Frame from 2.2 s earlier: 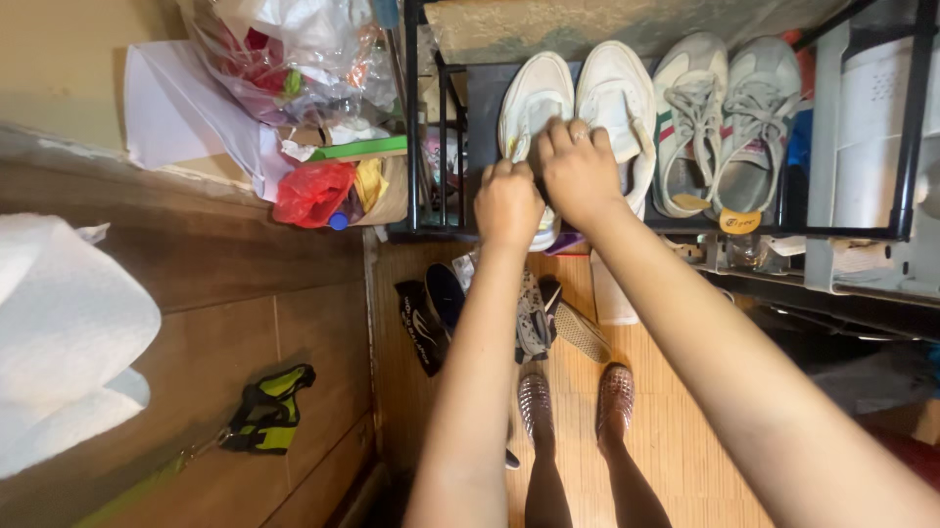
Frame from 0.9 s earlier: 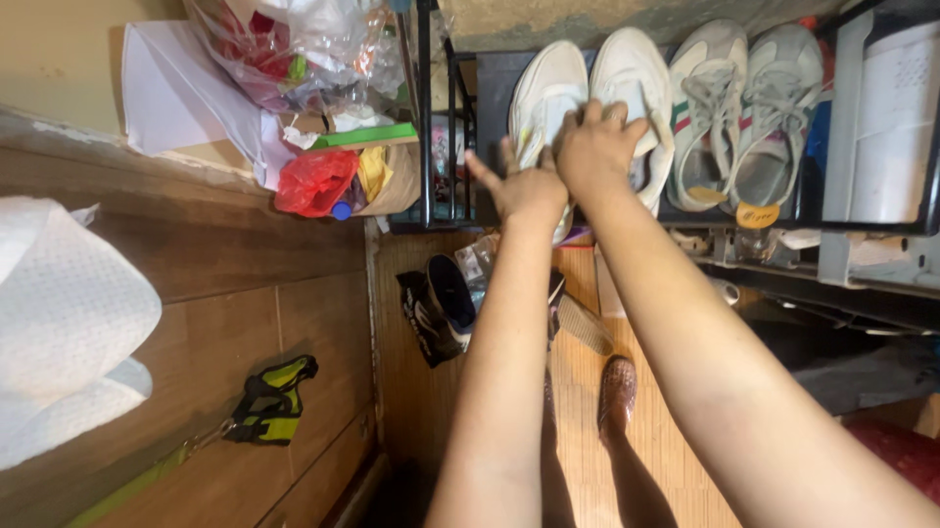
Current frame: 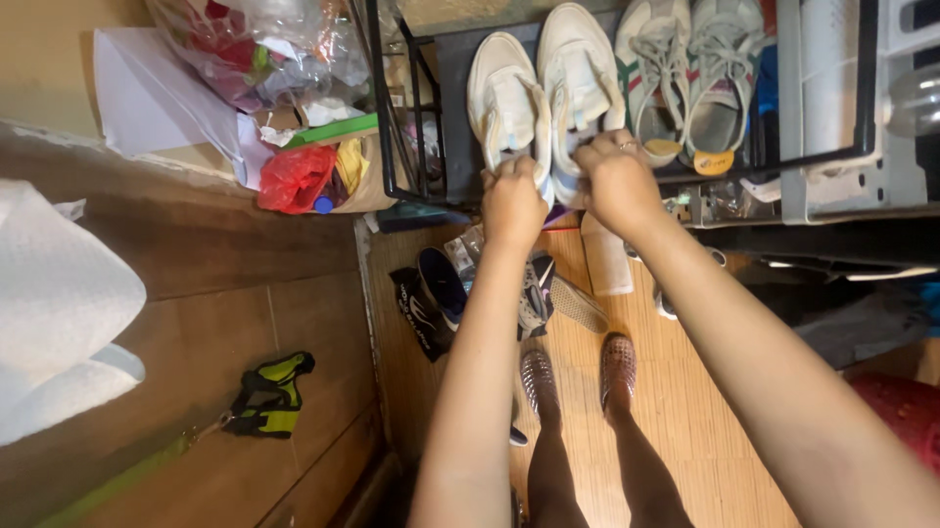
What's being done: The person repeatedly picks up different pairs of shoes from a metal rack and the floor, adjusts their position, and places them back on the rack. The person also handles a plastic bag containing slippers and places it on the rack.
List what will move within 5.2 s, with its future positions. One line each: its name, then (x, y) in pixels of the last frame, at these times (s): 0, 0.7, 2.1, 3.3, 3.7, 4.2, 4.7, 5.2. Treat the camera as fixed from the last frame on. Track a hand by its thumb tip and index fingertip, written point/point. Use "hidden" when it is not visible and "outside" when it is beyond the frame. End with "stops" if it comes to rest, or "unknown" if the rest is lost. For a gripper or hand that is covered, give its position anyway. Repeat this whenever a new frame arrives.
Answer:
white sneaker: (507, 111) (516, 271) (546, 188) hidden hidden hidden (659, 325) (659, 325)
white sneaker: (579, 94) (595, 258) hidden hidden hidden hidden (645, 237) (645, 237)
cream patterned slip-on shoe: (530, 301) (530, 301) (530, 301) (522, 270) (525, 319) (554, 329) (522, 395) (507, 373)
cream patterned slip-on shoe: (579, 305) (579, 305) (579, 305) (576, 283) (607, 312) (669, 334) (769, 269) (766, 202)
left hand: (531, 189)/(530, 168) (556, 342)/(552, 319) (545, 225)/(526, 190) (545, 299)/(543, 295) (523, 351)/(520, 337) (535, 520)/(546, 453) outside (519, 489)/(511, 460)
right hand: (587, 188)/(576, 161) (613, 348)/(607, 326) unknown

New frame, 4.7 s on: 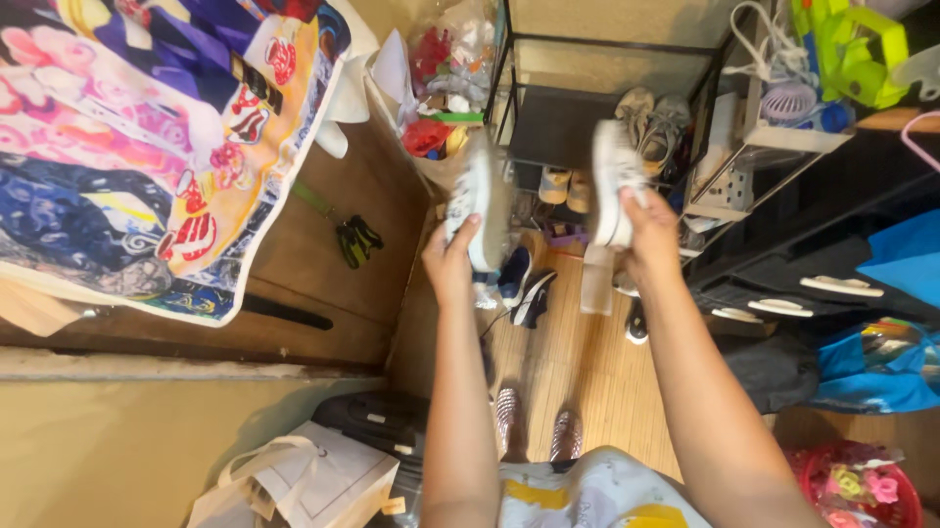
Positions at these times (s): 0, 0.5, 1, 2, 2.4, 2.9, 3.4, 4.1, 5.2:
cream patterned slip-on shoe: (479, 202) (475, 218) (496, 208) (547, 121) (547, 121) (541, 136) (547, 133) (552, 134) hidden
cream patterned slip-on shoe: (615, 183) (618, 149) (528, 189) (583, 117) (585, 113) (581, 132) (584, 132) (587, 128) hidden
grey sneaker with green and red stripes: (634, 114) (634, 114) (634, 114) (634, 114) (634, 114) (617, 137) (624, 145) (635, 139) (635, 139)
left hand: (465, 220)/(464, 213) (460, 212)/(461, 213) (502, 201)/(499, 203) (538, 153)/(545, 143) (548, 155)/(541, 148) (574, 170)/(567, 160) (567, 174)/(572, 167) (555, 167)/(558, 151) (470, 314)/(462, 293)
right hand: (628, 190)/(620, 185) (624, 160)/(617, 151) (532, 196)/(529, 193) (564, 161)/(563, 152) (560, 162)/(565, 153) (609, 168)/(613, 169) (619, 173)/(625, 168) (577, 171)/(576, 170) (518, 309)/(517, 297)

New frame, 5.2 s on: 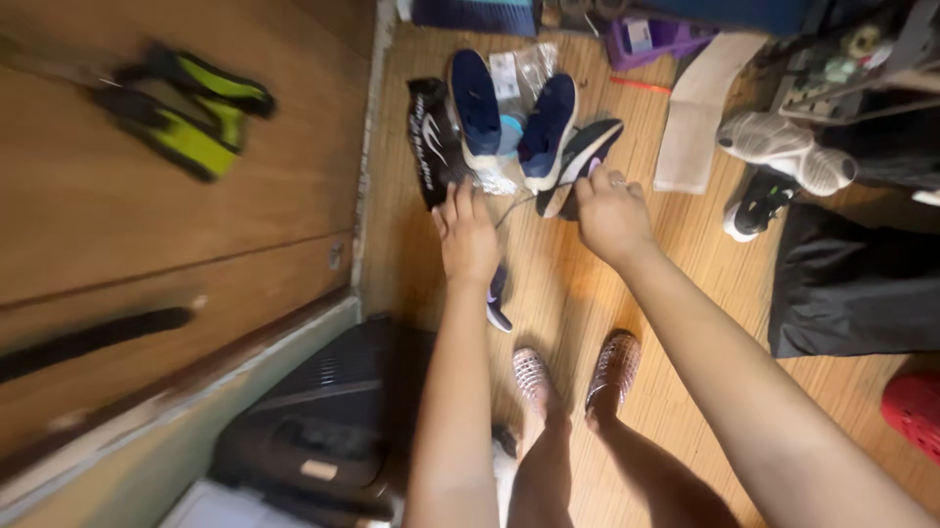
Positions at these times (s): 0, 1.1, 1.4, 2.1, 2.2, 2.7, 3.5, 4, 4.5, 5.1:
navy blue sneaker: (474, 106) (478, 129) (447, 192) (640, 32) hidden hidden hidden hidden hidden hidden
navy blue sneaker: (545, 129) (540, 135) (594, 174) (880, 157) outside outside outside outside outside outside
left hand: (497, 223)/(479, 185) (491, 169)/(479, 156) (448, 215)/(441, 198) (539, 226)/(548, 190) (555, 170)/(568, 143) outside outside outside outside outside
right hand: (588, 211)/(586, 188) (536, 178)/(547, 165) (637, 144)/(631, 144) outside/(902, 237) outside outside outside outside outside outside

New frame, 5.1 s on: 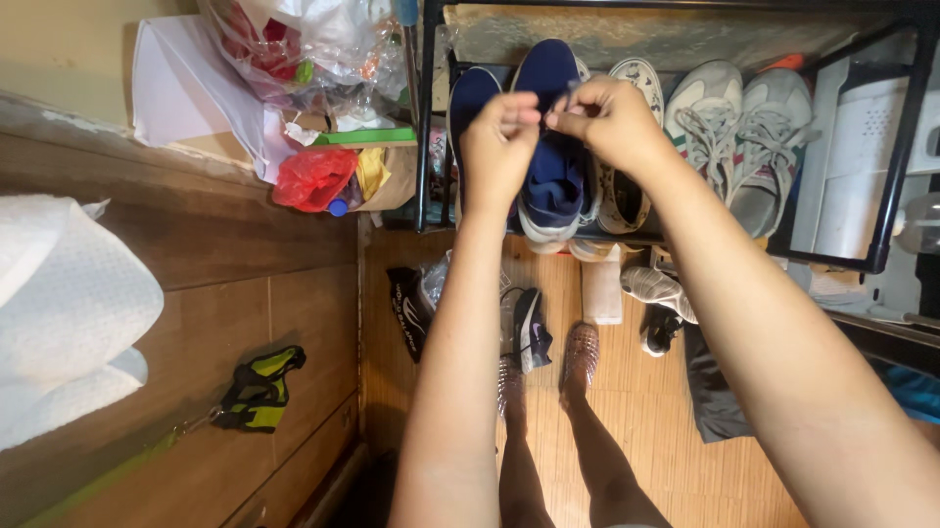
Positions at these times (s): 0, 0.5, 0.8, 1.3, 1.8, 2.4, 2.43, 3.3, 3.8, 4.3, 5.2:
navy blue sneaker: (470, 125) (470, 125) (470, 125) (470, 125) (480, 145) (469, 131) (470, 127) (468, 125) (473, 121) (475, 108) (474, 110)
navy blue sneaker: (551, 144) (566, 110) (577, 111) (567, 129) (556, 133) (544, 109) stops
left hand: (543, 122)/(539, 98) (585, 133)/(569, 122) (584, 143)/(563, 130) (567, 171)/(535, 130) (488, 168)/(466, 146) (500, 154)/(492, 147) (502, 155)/(493, 147) (512, 128)/(500, 114) (508, 134)/(490, 110) (516, 134)/(486, 116) (516, 138)/(494, 121)
right hand: (551, 125)/(557, 120) (567, 118)/(574, 109) (574, 110)/(584, 102) (602, 91)/(631, 53) (555, 157)/(538, 141) (500, 144)/(500, 141) (501, 140)/(502, 141) (510, 108)/(516, 122) (511, 102)/(512, 122) (507, 103)/(511, 124) (501, 100)/(516, 123)

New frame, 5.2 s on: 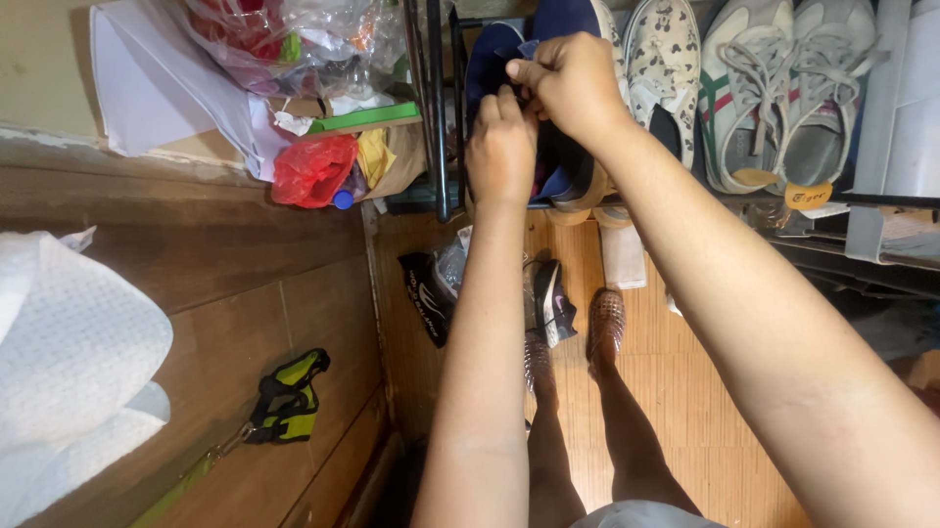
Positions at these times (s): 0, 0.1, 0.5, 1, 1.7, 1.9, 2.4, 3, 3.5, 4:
cream patterned slip-on shoe: (659, 127) (659, 127) (659, 127) (659, 127) (659, 127) (659, 127) (659, 127) (676, 133) (708, 116) (728, 72)
cream patterned slip-on shoe: (662, 76) (662, 76) (662, 76) (662, 76) (662, 76) (662, 76) (677, 98) (673, 95) (675, 86) (690, 68)
navy blue sneaker: (495, 82) (493, 83) (494, 86) (496, 88) (505, 92) (503, 87) (488, 117) stops
navy blue sneaker: (570, 73) (570, 73) (570, 73) (570, 73) (570, 73) (570, 73) (543, 94) (564, 95) (558, 84) (558, 84)
left hand: (532, 106)/(505, 89) (532, 109)/(504, 87) (524, 111)/(510, 114) (528, 109)/(496, 96) (532, 122)/(502, 121) (559, 135)/(533, 119) (540, 185)/(538, 158) (575, 172)/(576, 150) (597, 184)/(599, 144) (646, 151)/(632, 142)
right hand: (513, 64)/(532, 89) (511, 63)/(530, 88) (509, 57)/(526, 81) (517, 53)/(529, 79) (540, 73)/(547, 80) (613, 90)/(620, 83) (606, 200)/(623, 187) (649, 168)/(633, 165) (643, 158)/(661, 146) (669, 165)/(670, 164)

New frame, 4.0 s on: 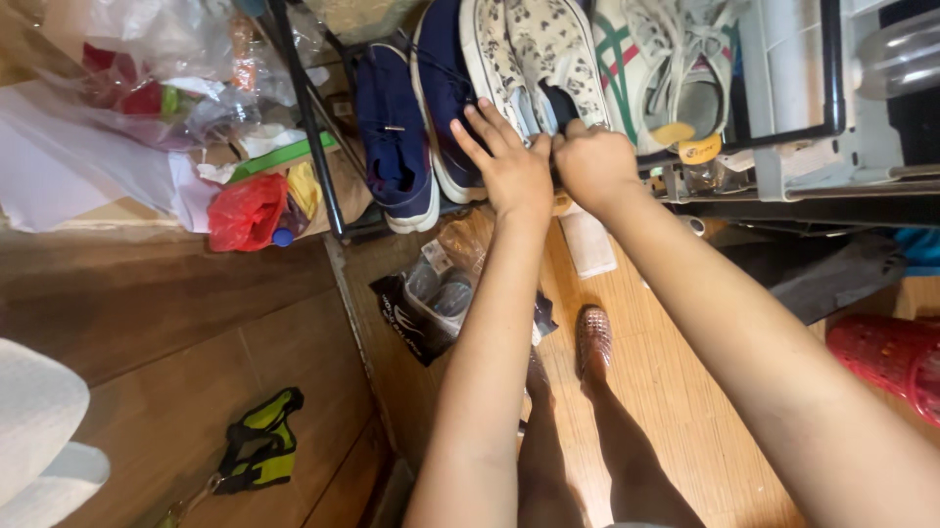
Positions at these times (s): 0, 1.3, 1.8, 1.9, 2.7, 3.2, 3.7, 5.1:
cream patterned slip-on shoe: (496, 70) (516, 84) (517, 91) (519, 89) hidden hidden hidden hidden
cream patterned slip-on shoe: (560, 62) (582, 72) (580, 81) (582, 84) hidden hidden hidden hidden
dark running shoe with purple swoosh: (542, 315) (542, 315) (542, 315) (542, 315) (542, 315) (542, 315) (523, 330) (571, 360)
left hand: (540, 144)/(528, 138) (527, 169)/(521, 150) (597, 177)/(567, 152) (595, 178)/(561, 159) (586, 358)/(564, 340) (597, 403)/(589, 386) (561, 361)/(556, 350) (567, 403)/(544, 387)
right hand: (567, 153)/(569, 152) (569, 179)/(569, 166) (630, 168)/(627, 147) (638, 168)/(637, 157) (668, 323)/(658, 303) (668, 379)/(660, 365) (609, 350)/(595, 335) (578, 394)/(570, 379)

